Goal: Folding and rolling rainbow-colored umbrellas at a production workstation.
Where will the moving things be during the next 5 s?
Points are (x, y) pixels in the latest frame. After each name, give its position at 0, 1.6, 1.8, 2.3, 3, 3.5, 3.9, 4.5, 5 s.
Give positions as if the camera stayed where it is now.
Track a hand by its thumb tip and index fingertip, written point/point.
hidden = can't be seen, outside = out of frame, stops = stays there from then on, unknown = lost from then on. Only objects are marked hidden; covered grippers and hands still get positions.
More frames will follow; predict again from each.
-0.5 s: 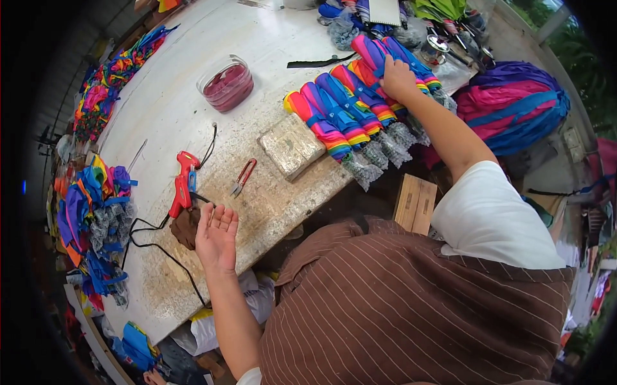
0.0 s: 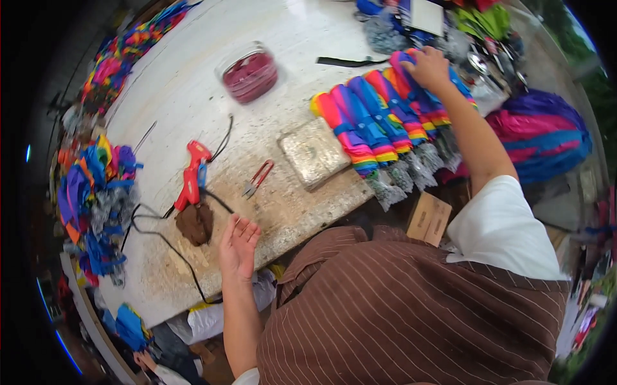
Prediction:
rainbow umbrella with black shaft: hidden (104, 164) (103, 163) (86, 182) (137, 139) hidden hidden hidden hidden
loose purple, pink and orange umbrella: (75, 194) (75, 194) (75, 194) (75, 241) (131, 253) stops
left hand: (232, 220)/(239, 216) (114, 188)/(106, 191) (114, 185)/(108, 191) (100, 211)/(105, 204) (196, 192)/(195, 188) (163, 277)/(173, 283) (179, 325)/(178, 323) (271, 363)/(263, 351) (285, 347)/(275, 340)
right hand: (407, 65)/(418, 54) (97, 330)/(96, 320) (105, 330)/(98, 317) outside/(151, 380) outside/(530, 374) unknown

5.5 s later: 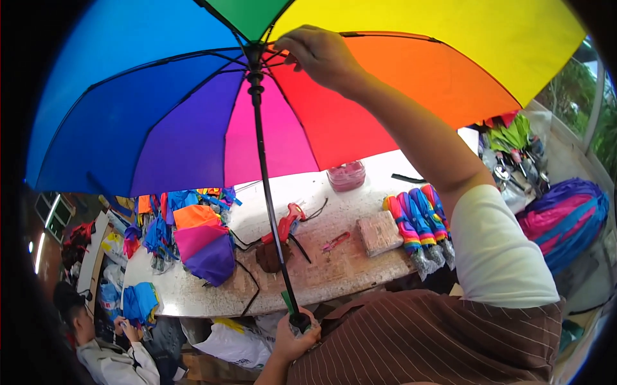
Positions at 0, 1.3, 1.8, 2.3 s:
rainbow umbrella with black shaft: (256, 87) (222, 131) (233, 118) (240, 112)
right hand: (287, 45)/(283, 47) (364, 142)/(364, 122) (381, 70)/(377, 71) (389, 58)/(384, 66)

